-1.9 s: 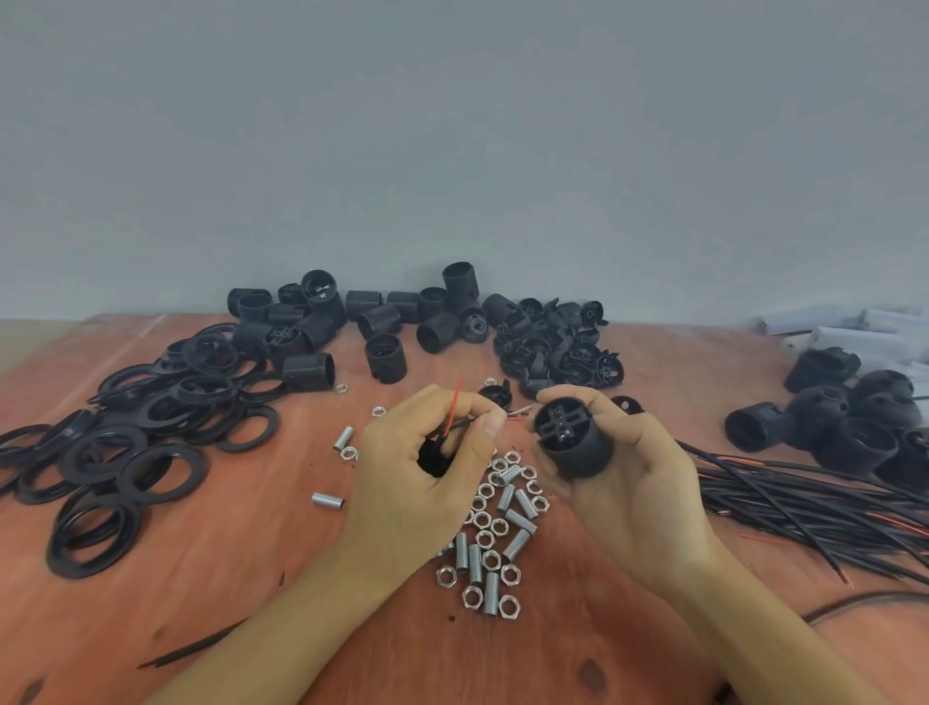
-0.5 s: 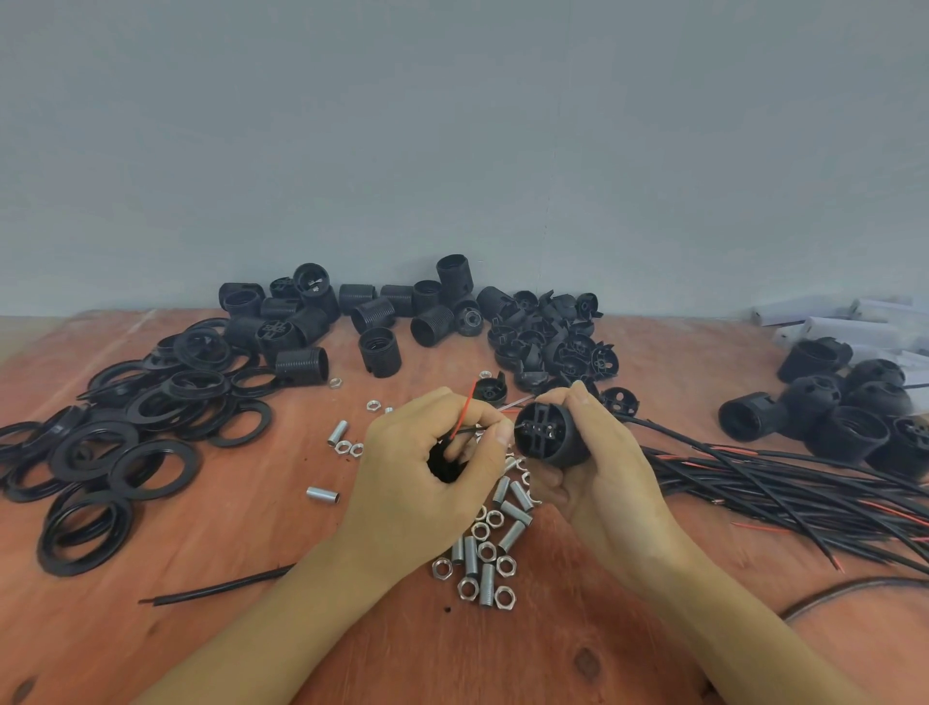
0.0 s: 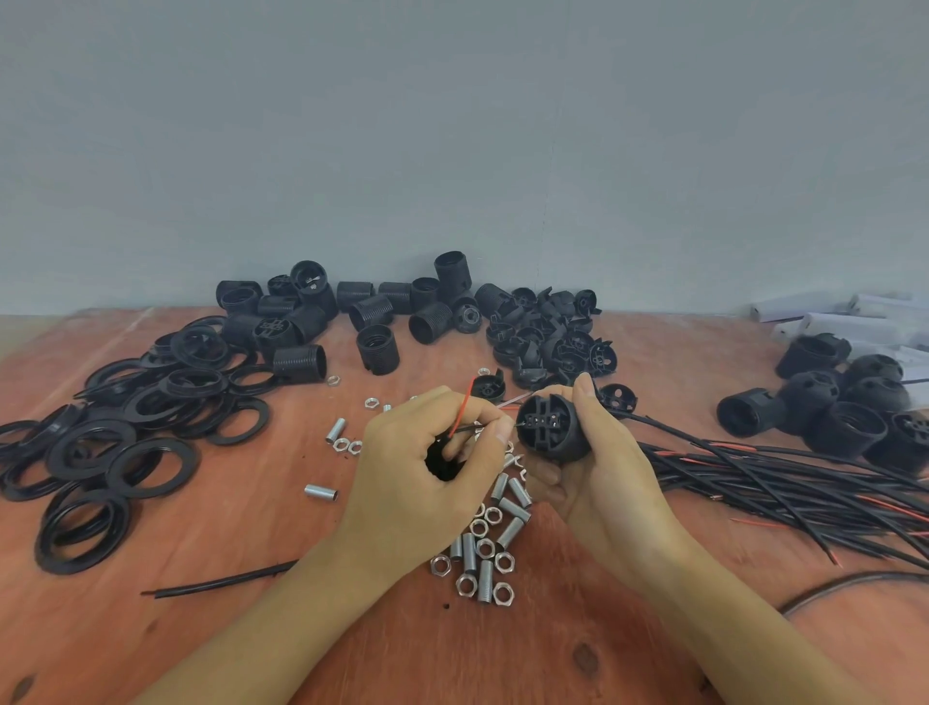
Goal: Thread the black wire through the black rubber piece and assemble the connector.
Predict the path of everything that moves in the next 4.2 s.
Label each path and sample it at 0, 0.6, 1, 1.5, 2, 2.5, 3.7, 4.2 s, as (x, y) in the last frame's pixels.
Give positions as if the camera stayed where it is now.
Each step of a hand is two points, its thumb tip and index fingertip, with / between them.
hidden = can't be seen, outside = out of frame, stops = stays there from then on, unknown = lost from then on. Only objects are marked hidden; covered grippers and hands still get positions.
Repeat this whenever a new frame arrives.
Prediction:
black two-core cable: (247, 576) (252, 574) (257, 570) (258, 569) (257, 567) (253, 574) (264, 583) (261, 593)
left hand: (497, 414)/(503, 430) (499, 418)/(506, 431) (508, 419)/(514, 431) (512, 418)/(511, 429) (501, 416)/(503, 421) (498, 424)/(501, 426) (502, 406)/(505, 409) (514, 416)/(513, 384)
right hand: (569, 377)/(519, 414) (571, 377)/(523, 418) (563, 379)/(510, 422) (559, 388)/(513, 405) (555, 399)/(530, 389) (545, 405)/(532, 391) (557, 405)/(536, 366) (565, 405)/(556, 403)

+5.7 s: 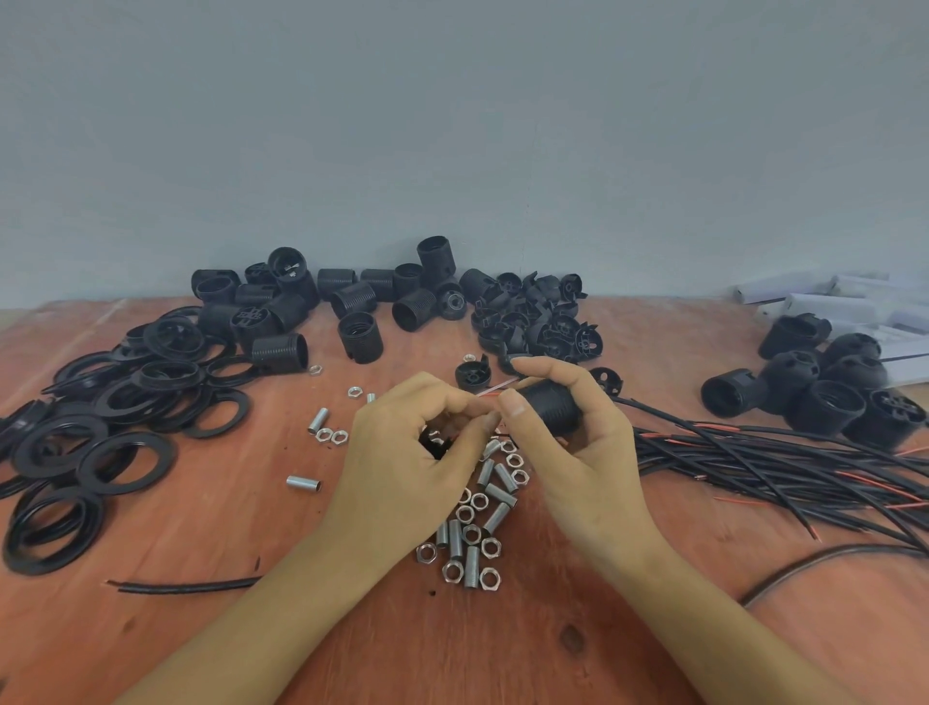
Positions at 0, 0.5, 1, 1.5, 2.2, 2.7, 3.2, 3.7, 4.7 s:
black threaded socket body: (549, 407) (531, 416) (537, 411) (530, 422) (536, 412) (529, 425) (532, 426) (533, 418) (551, 404)
black socket cap with metal stem: (433, 442) (430, 441) (432, 440) (439, 452) (439, 444) (439, 444) (441, 442) (437, 441) (452, 443)
black two-core cable: (218, 586) (214, 597) (208, 605) (204, 608) (216, 597) (204, 601) (202, 601) (195, 611) (233, 568)
left hand: (490, 413)/(497, 412) (490, 418)/(497, 418) (486, 411)/(501, 417) (488, 420)/(501, 426) (488, 413)/(502, 423) (483, 412)/(499, 423) (487, 413)/(506, 421) (491, 408)/(501, 416) (537, 445)/(522, 420)
right hand: (500, 399)/(504, 368) (538, 392)/(505, 378) (544, 386)/(514, 372) (542, 398)/(508, 393) (542, 388)/(511, 376) (537, 399)/(506, 394) (543, 398)/(510, 401) (546, 387)/(516, 387) (558, 386)/(531, 371)

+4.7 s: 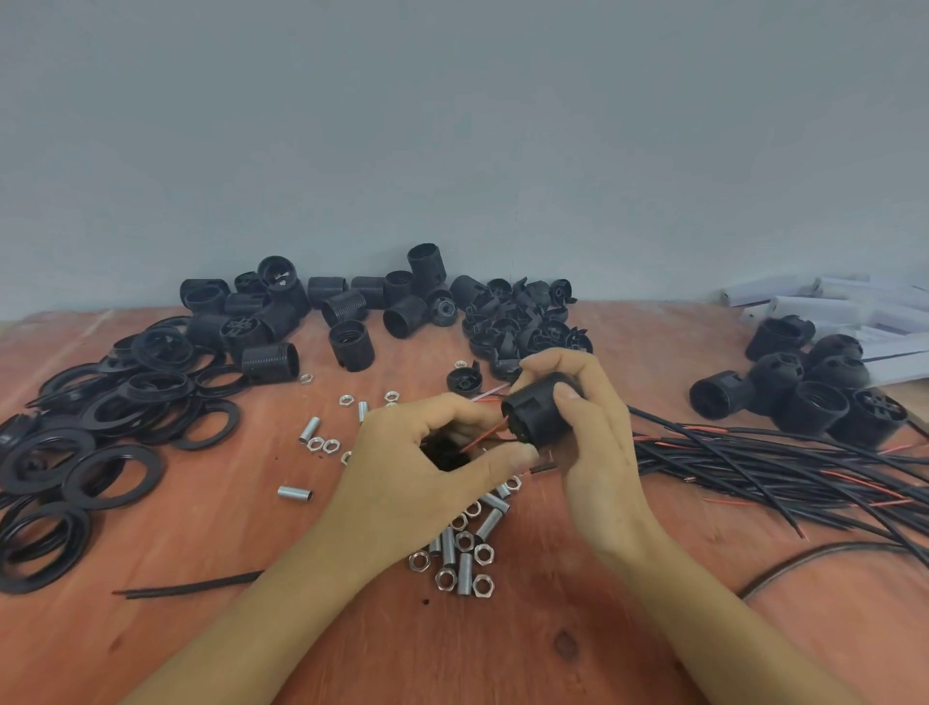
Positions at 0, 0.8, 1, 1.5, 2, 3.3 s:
black threaded socket body: (540, 410) (528, 401) (534, 399) (539, 401) (525, 411) (527, 438)
black socket cap with metal stem: (443, 451) (500, 441) (501, 431) (500, 438) (500, 444) (494, 442)
black two-core cable: (222, 581) (146, 671) (153, 668) (177, 649) (130, 681) (352, 587)
left hand: (527, 451)/(512, 426) (543, 455)/(540, 375) (541, 455)/(528, 367) (540, 457)/(539, 384) (532, 466)/(523, 376) (518, 451)/(531, 448)
right hand: (547, 392)/(520, 378) (536, 374)/(509, 342) (547, 368)/(521, 338) (550, 369)/(526, 347) (539, 391)/(498, 354) (545, 387)/(529, 437)

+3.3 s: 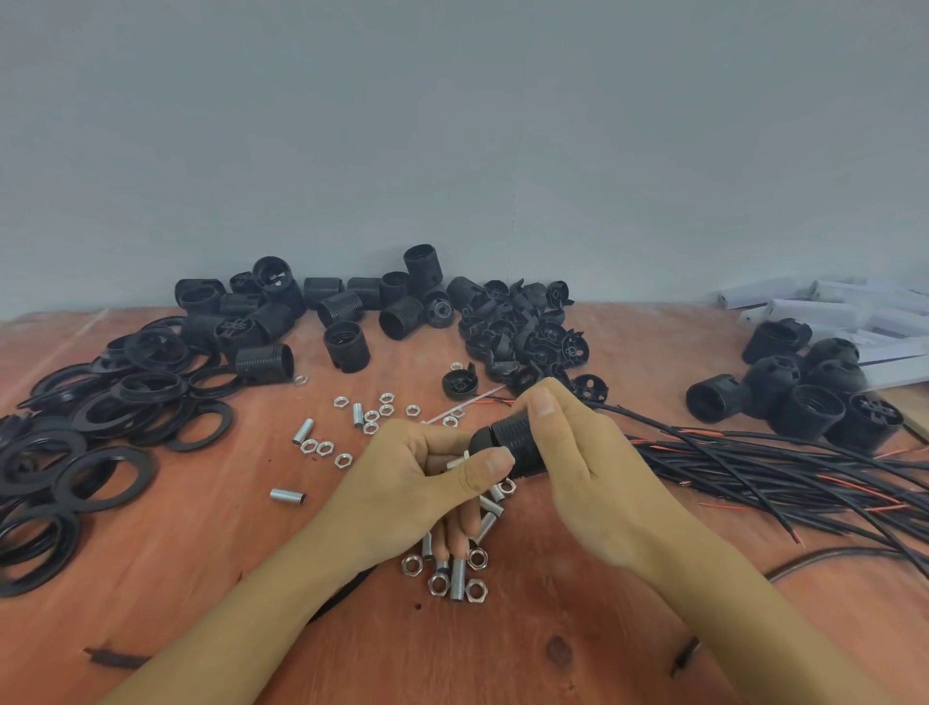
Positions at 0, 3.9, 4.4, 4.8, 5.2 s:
black threaded socket body: (520, 442) (273, 377) (419, 410) (432, 444) (427, 442)
black socket cap with metal stem: (486, 446) (251, 418) (381, 428) (394, 459) (386, 459)
black two-core cable: (341, 593) (189, 588) outside outside outside
black plastic shade ring: hidden hidden (489, 397) (467, 433) (500, 390)
left hand: (510, 455)/(524, 453) (259, 383)/(264, 394) (421, 448)/(405, 378) (436, 470)/(427, 406) (428, 465)/(419, 405)
right hand: (538, 391)/(523, 440) (307, 328)/(304, 295) (470, 387)/(462, 355) (462, 461)/(451, 401) (515, 397)/(508, 409)

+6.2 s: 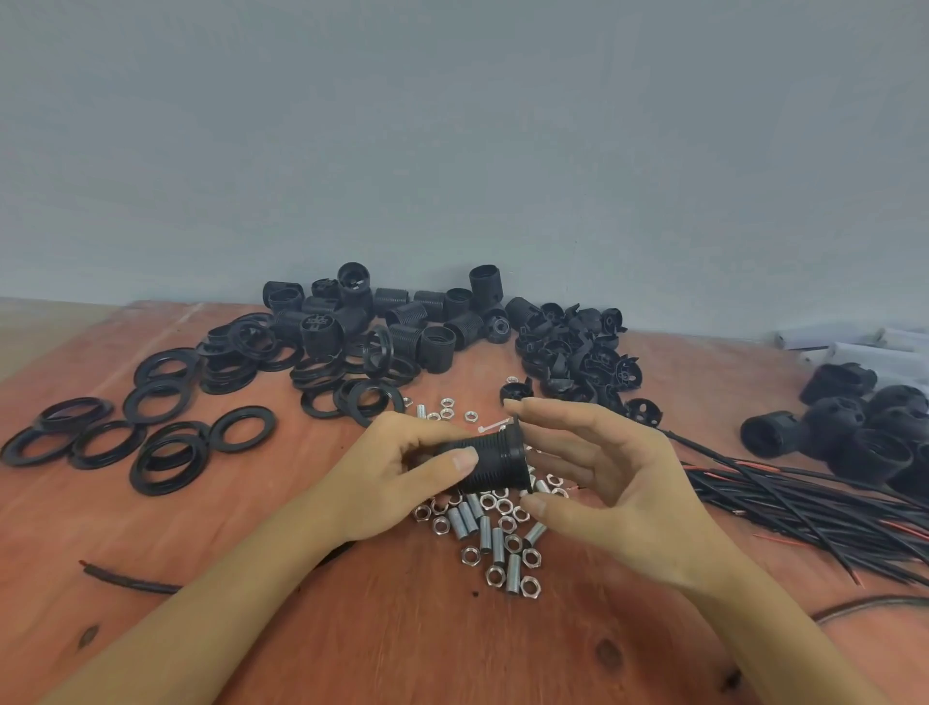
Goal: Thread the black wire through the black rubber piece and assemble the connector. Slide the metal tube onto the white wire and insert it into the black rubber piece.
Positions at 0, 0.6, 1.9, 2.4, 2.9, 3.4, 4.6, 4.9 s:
black threaded socket body: (492, 459) (497, 445) (501, 435) (495, 424) (674, 314) (729, 307) (700, 336) (700, 336)
black socket cap with metal stem: (449, 459) (457, 456) (461, 438) (458, 430) (647, 347) (742, 326) (696, 351) (696, 351)
black two-core cable: (145, 586) (333, 554) (144, 605) (143, 607) (502, 544) (777, 468) (745, 470) (745, 470)
black plastic shade ring: (520, 455) (525, 437) (533, 434) (523, 419) (699, 294) (716, 295) (703, 327) (703, 327)
left hand: (481, 447)/(506, 473) (472, 412)/(477, 470) (499, 466)/(497, 395) (497, 458)/(487, 389) (458, 397)/(473, 382) (432, 392)/(431, 419) (466, 438)/(477, 429) (479, 463)/(480, 446)
right hand: (524, 496)/(521, 400) (526, 481)/(520, 412) (596, 390)/(544, 487) (506, 441)/(513, 404) (677, 303)/(631, 314) (722, 329)/(741, 304) (513, 469)/(515, 452) (524, 455)/(533, 461)

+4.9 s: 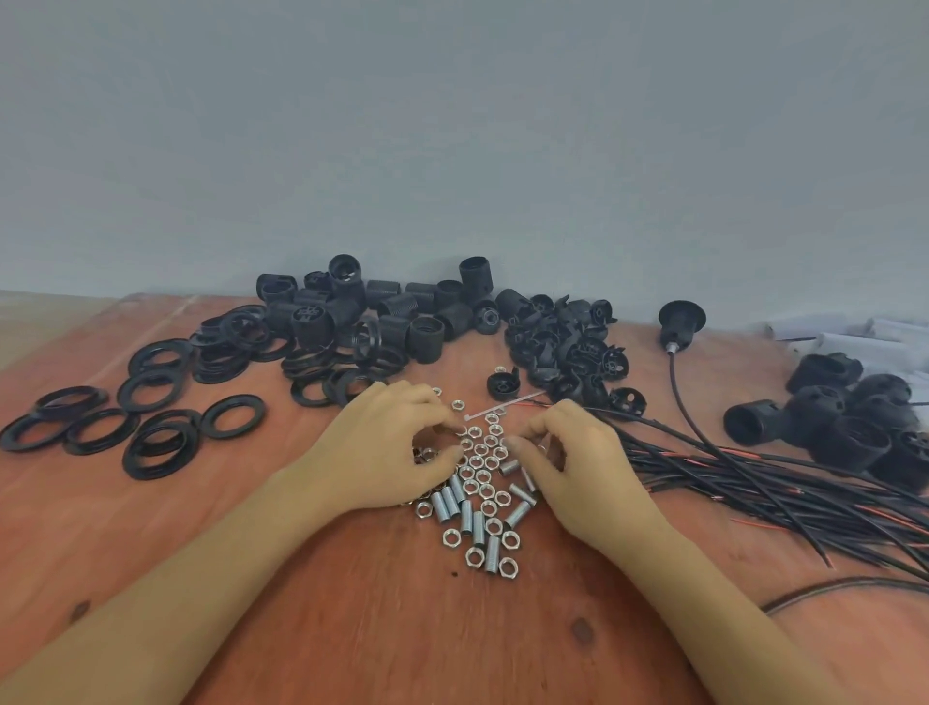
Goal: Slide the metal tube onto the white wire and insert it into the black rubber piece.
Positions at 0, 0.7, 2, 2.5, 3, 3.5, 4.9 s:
threaded metal tube: (525, 448) (520, 434) (519, 427) (515, 420) (512, 422) (525, 439) (510, 430)
metal hex nut: (462, 439) (474, 419) (501, 417) (499, 417) (500, 420) (511, 438) (504, 431)
left hand: (462, 449)/(464, 433) (476, 416)/(469, 410) (493, 419)/(512, 394) (490, 418)/(512, 398) (493, 423)/(513, 398) (506, 433)/(520, 410) (498, 427)/(516, 407)
right hand: (507, 442)/(515, 447) (516, 431)/(522, 438) (536, 420)/(519, 422) (523, 433)/(515, 415) (521, 433)/(513, 414) (544, 410)/(532, 475) (520, 424)/(518, 463)

